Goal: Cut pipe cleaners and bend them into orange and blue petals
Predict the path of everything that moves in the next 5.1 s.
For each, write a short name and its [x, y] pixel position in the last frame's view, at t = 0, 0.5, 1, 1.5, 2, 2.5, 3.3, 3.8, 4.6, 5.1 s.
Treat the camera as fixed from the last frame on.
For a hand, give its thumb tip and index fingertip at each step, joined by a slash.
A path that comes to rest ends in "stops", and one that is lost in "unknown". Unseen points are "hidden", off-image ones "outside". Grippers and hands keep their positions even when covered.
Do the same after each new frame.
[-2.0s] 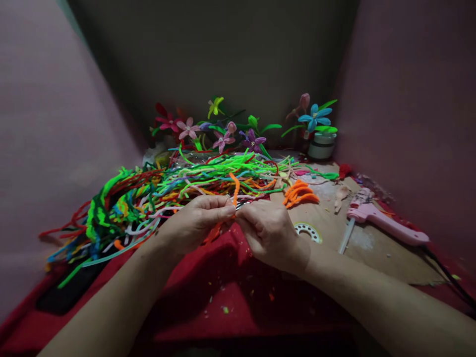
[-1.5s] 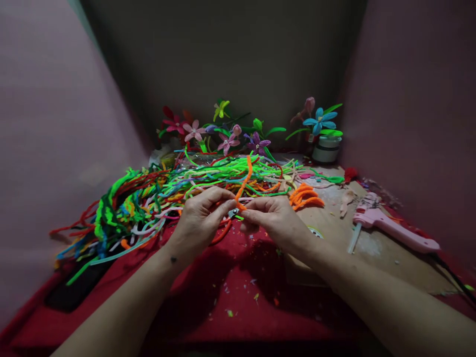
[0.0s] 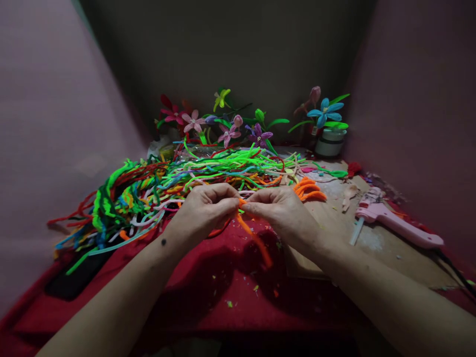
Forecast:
orange pipe cleaner: [241, 209] [243, 203] [244, 205] [245, 207] [246, 212] [261, 196] [252, 196] [246, 198] [249, 191] [249, 191]
left hand: [241, 201]/[242, 208] [242, 196]/[243, 197] [243, 191]/[239, 196] [246, 194]/[243, 204] [249, 194]/[246, 201] [254, 221]/[269, 218] [245, 209]/[247, 209] [240, 213]/[240, 217] [250, 211]/[250, 207] [251, 205]/[243, 213]
right hand: [242, 206]/[244, 216] [240, 210]/[243, 222] [239, 209]/[243, 223] [239, 211]/[237, 221] [242, 207]/[241, 216] [256, 194]/[261, 196] [253, 201]/[257, 210] [248, 205]/[248, 215] [250, 200]/[250, 203] [251, 198]/[250, 204]

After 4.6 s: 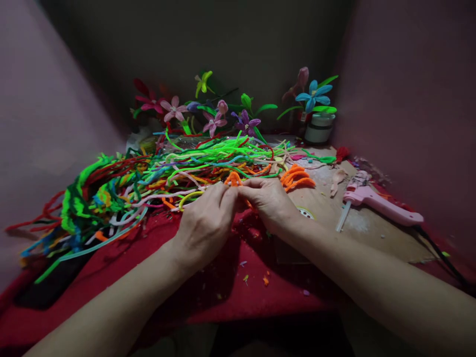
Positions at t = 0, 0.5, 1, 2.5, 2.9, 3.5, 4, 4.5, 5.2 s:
orange pipe cleaner: [234, 180] [233, 181] [234, 184] [240, 197] [227, 174] [222, 178] [221, 179] [224, 179] [226, 180]
left hand: [235, 202]/[236, 197] [236, 195]/[228, 204] unknown
right hand: [235, 190]/[235, 193] [236, 188]/[235, 195] [228, 193]/[234, 200] [234, 184]/[232, 183] [223, 195]/[234, 203] [231, 179]/[238, 184] [232, 185]/[233, 190] [233, 188]/[231, 192] [231, 192]/[230, 199]

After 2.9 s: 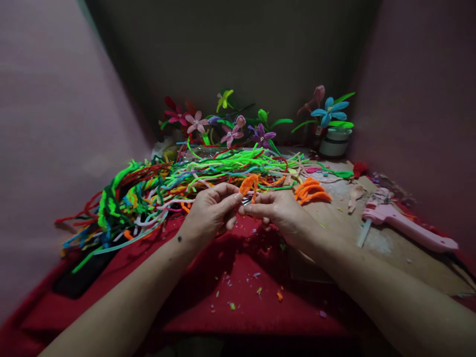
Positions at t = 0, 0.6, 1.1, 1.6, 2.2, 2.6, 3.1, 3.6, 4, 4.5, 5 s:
orange pipe cleaner: [248, 185] [242, 189] [241, 189] [244, 189] [246, 191] [243, 187] [244, 190] [256, 196] [258, 195] [254, 201] [254, 201]
left hand: [246, 195]/[245, 200] [247, 200]/[243, 200] [248, 201]/[244, 202] [250, 203]/[249, 198] [251, 205]/[248, 202] [250, 200]/[246, 198] [254, 206]/[248, 202] [250, 201]/[250, 209] [243, 198]/[240, 206] [259, 213]/[253, 219] [257, 212]/[246, 222]
right hand: [243, 205]/[252, 213] [252, 191]/[257, 195] [252, 196]/[252, 201] [252, 198]/[250, 203] [250, 203]/[249, 209] [251, 195]/[251, 202] [249, 198]/[248, 200] [249, 195]/[251, 201] [252, 194]/[253, 199] [254, 191]/[258, 201] [257, 190]/[261, 198]

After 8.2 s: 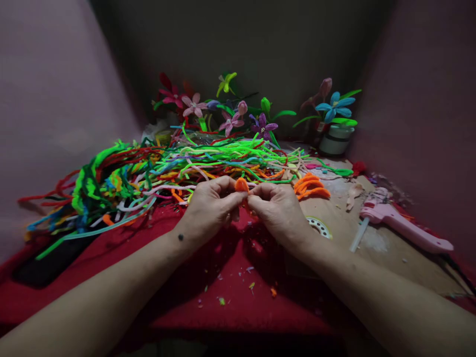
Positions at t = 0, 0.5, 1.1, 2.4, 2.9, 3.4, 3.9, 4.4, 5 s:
orange pipe cleaner: [242, 186] [237, 184] [237, 184] [241, 200] [237, 197] [236, 194] [249, 183] [260, 180] [261, 177]
left hand: [250, 194]/[245, 199] [246, 192]/[240, 205] [247, 189]/[242, 199] [246, 188]/[238, 202] [243, 194]/[234, 205] [247, 199]/[238, 206] [247, 202]/[237, 208] [234, 186]/[231, 193] [267, 200]/[260, 205]
right hand: [250, 198]/[247, 206] [247, 198]/[244, 206] [243, 198]/[244, 206] [237, 209]/[242, 220] [231, 211]/[240, 222] [233, 214]/[238, 225] [243, 193]/[253, 205] [252, 184]/[260, 198] [252, 184]/[258, 195]

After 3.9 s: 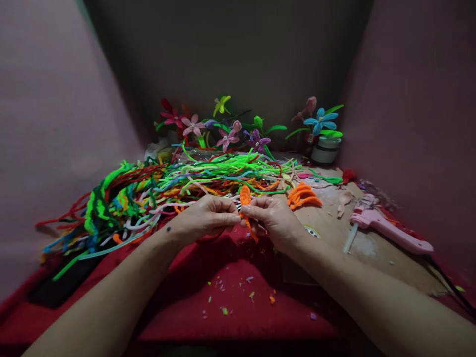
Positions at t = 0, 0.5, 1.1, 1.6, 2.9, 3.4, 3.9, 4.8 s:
orange pipe cleaner: [245, 199] [256, 195] [256, 192] [261, 188] [266, 189] [266, 186] [267, 188] [260, 199]
scissors with red and yellow handles: hidden hidden hidden hidden [225, 210] [220, 212] [223, 215] [227, 225]
left hand: [244, 216]/[236, 222] [233, 202]/[230, 207] [263, 213]/[257, 218] [261, 212]/[257, 222] [212, 222]/[214, 218] [207, 221]/[205, 223] [207, 222]/[208, 228] [204, 229]/[212, 232]
right hand: [241, 209]/[250, 219] [248, 199]/[257, 212] [248, 199]/[255, 209] [254, 193]/[261, 206] [254, 195]/[261, 197] [256, 194]/[261, 196] [257, 196]/[264, 201] [255, 211]/[263, 213]

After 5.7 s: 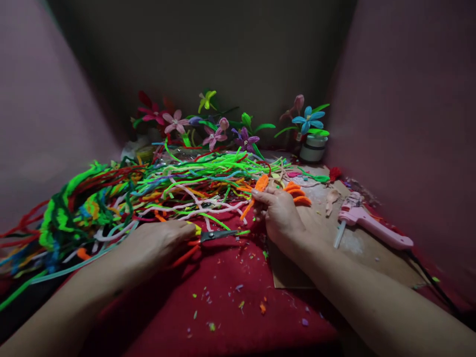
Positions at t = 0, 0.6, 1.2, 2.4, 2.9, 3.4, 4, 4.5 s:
orange pipe cleaner: [260, 186] [239, 198] [228, 211] [223, 231] [224, 231] [225, 225] [224, 226] [223, 218]
left hand: [189, 243]/[190, 250] [228, 211]/[230, 218] [221, 203]/[222, 203] [227, 218]/[224, 225] [227, 218]/[221, 226] [225, 210]/[219, 227] [223, 215]/[217, 229] [228, 221]/[222, 229]
right hand: [251, 194]/[260, 200] [234, 209]/[241, 218] [225, 226]/[235, 234] [217, 239]/[233, 251] [221, 241]/[237, 250] [221, 236]/[237, 245] [223, 234]/[236, 246] [222, 229]/[235, 239]

